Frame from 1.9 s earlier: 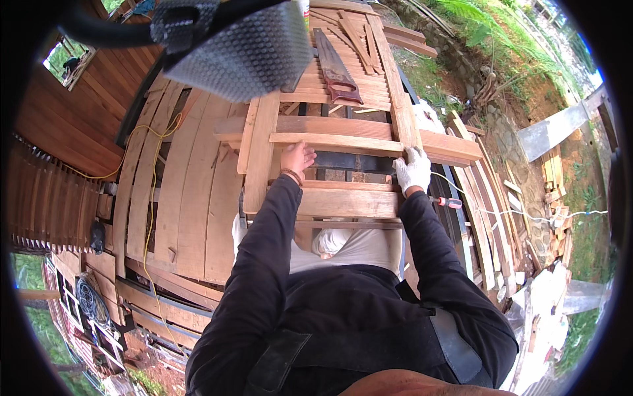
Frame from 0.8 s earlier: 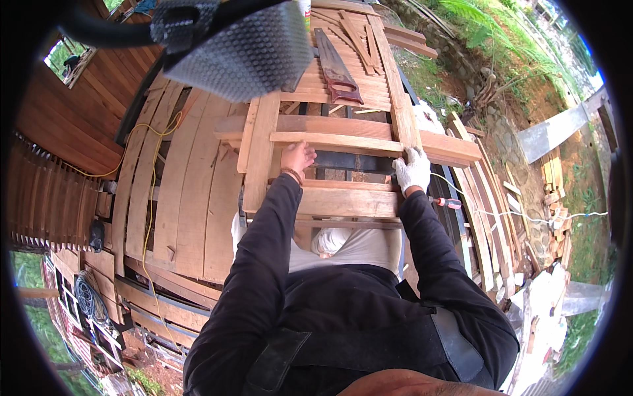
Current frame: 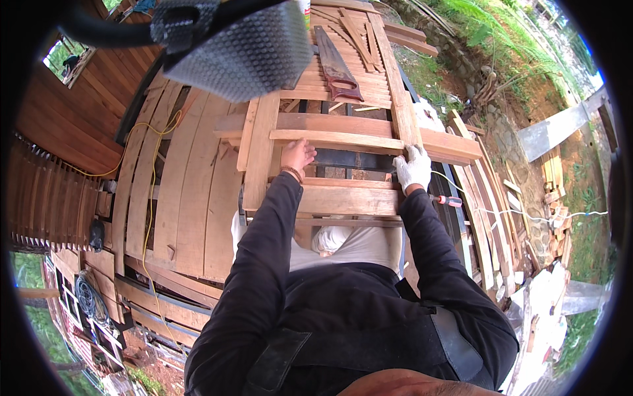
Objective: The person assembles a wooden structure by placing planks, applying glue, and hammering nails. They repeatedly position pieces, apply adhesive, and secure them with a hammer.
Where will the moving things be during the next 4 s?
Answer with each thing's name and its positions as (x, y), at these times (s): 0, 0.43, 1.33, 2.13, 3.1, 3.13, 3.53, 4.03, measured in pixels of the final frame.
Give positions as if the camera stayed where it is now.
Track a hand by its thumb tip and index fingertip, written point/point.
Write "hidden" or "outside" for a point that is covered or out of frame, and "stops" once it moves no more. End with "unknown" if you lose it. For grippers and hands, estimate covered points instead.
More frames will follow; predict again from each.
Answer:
light wooden slat: (336, 138) (339, 138) (335, 138) (334, 106) stops
left hand: (303, 138)/(308, 142) (310, 139)/(314, 147) (325, 180)/(319, 180) (327, 186)/(316, 189) (323, 190)/(315, 193) stops
right hand: (399, 159)/(409, 148) (399, 158)/(408, 148) (390, 158)/(407, 136) (363, 119)/(361, 105) (355, 113)/(353, 102) (355, 114)/(354, 101) (355, 113)/(353, 101) (349, 114)/(347, 102)

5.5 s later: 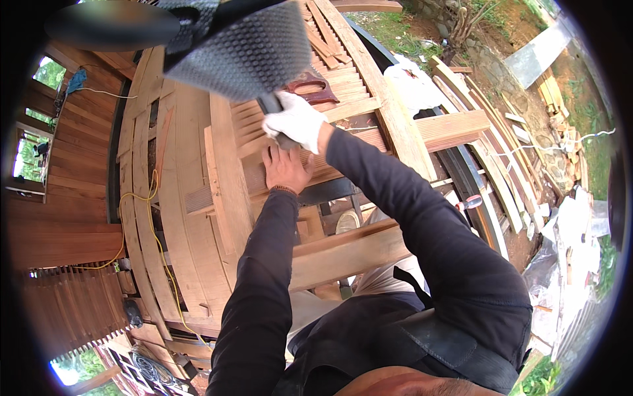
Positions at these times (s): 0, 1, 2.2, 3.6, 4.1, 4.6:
light wooden slat: (326, 117) (314, 122) (309, 125) (311, 125) (308, 123) (300, 124)
hand saw with red-brown handle: (307, 83) (307, 83) (307, 83) (386, 87) (425, 175) (421, 189)
dark hatchet-style hammer: (269, 104) (419, 130) (406, 128) (254, 107) stops
left hand: (310, 159)/(291, 146) (306, 151)/(292, 124) (307, 150)/(292, 124) (310, 154)/(302, 151) (368, 101)/(360, 105) (366, 100)/(356, 101)
right hand: (262, 122)/(259, 109) (419, 159)/(420, 130) (406, 161)/(412, 128) (401, 152)/(409, 127) (430, 241)/(438, 234) (424, 256)/(430, 242)

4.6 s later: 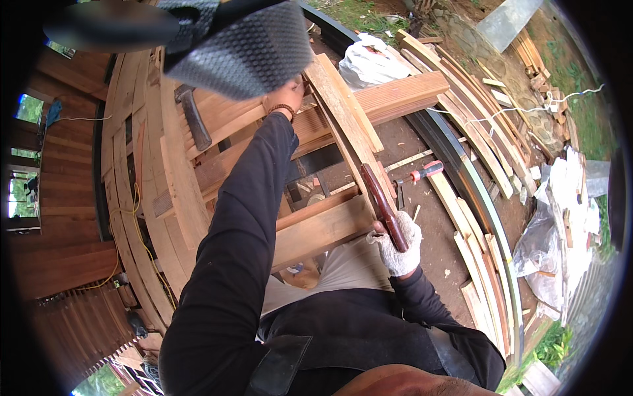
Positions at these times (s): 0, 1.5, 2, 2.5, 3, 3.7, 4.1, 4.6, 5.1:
hand saw with red-brown handle: (351, 160) (346, 145) (356, 169) (350, 149) (352, 161) (360, 171) (358, 160) (361, 167) (365, 175)
right hand: (374, 232)/(379, 216) (363, 211)/(368, 195) (372, 235)/(379, 215) (364, 216)/(370, 199) (369, 228)/(374, 210) (369, 241)/(380, 224) (367, 229)/(373, 218) (370, 234)/(379, 222) (375, 243)/(384, 231)

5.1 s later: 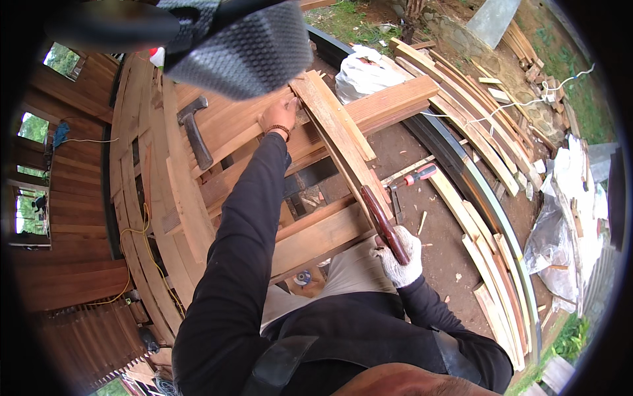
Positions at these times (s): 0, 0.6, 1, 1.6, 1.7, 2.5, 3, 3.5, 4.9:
light wooden slat: (243, 138) (246, 135) (250, 140) (249, 143) (250, 142) (248, 144) (248, 144) (255, 147) (269, 130)
hand saw with red-brown handle: (351, 180) (357, 156) (344, 56) (330, 56) (330, 58) (325, 61) stops
left hand: (296, 99)/(288, 105) (295, 99)/(287, 106) (303, 107)/(294, 116) (290, 98)/(275, 89) (291, 95)/(278, 87) (291, 94)/(279, 84) (292, 96)/(280, 89) (297, 123)/(293, 109) (274, 139)/(262, 130)
right hand: (372, 247)/(381, 235) (373, 231)/(382, 216) (347, 114)/(352, 108) (333, 95)/(336, 93) (336, 96)/(339, 93) (332, 91)/(335, 90) stops

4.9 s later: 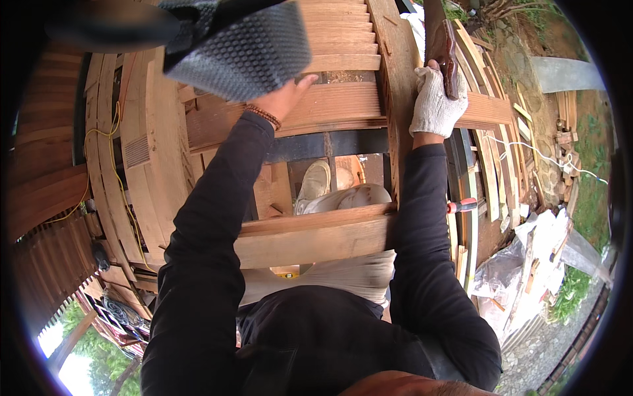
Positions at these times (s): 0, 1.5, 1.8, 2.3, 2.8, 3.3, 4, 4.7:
light wooden slat: (315, 63) (354, 61) (290, 62) (277, 65) (286, 59) (318, 56) stops
hand saw with red-brown handle: (436, 28) (461, 197) (450, 206) (448, 189) (454, 199) (469, 192) (463, 187) (491, 177)
left hand: (316, 78)/(304, 59) (324, 69)/(311, 50) (309, 67)/(299, 46) (310, 71)/(300, 53) (318, 68)/(307, 49) (318, 65)/(307, 48) (323, 67)/(313, 51) (323, 68)/(314, 50)
right hand: (428, 63)/(432, 64) (474, 284)/(479, 269) (450, 287)/(457, 274) (466, 286)/(465, 278) (459, 286)/(467, 274) (482, 288)/(482, 278) (487, 277)/(489, 271) (486, 278)/(490, 273)

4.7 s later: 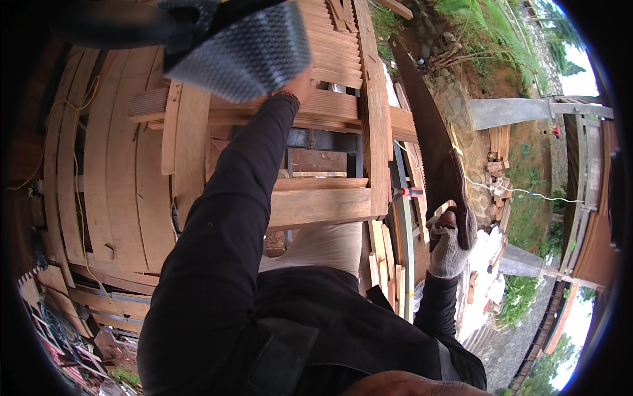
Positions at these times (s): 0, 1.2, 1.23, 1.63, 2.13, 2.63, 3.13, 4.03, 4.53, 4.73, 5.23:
light wooden slat: (316, 74) (317, 78) (319, 76) (312, 75) (288, 76) (309, 77) (288, 73) (288, 75) (294, 73) (291, 73) (288, 73)
hand saw with red-brown handle: (435, 147) (420, 160) (415, 161) (427, 130) (404, 66) (398, 67) stops
left hand: (317, 83)/(313, 68) (313, 85)/(309, 71) (314, 84)/(310, 70) (314, 82)/(311, 69) (310, 86)/(310, 72) (309, 85)/(307, 72) (312, 86)/(311, 71) (279, 81)/(277, 68) (296, 79)/(294, 61) (314, 58)/(305, 39) (312, 78)/(312, 59)
right hand: (446, 213)/(447, 211) (435, 230)/(435, 224) (432, 228)/(432, 224) (412, 195)/(427, 187) (382, 92)/(391, 91) (381, 87)/(389, 85) stops

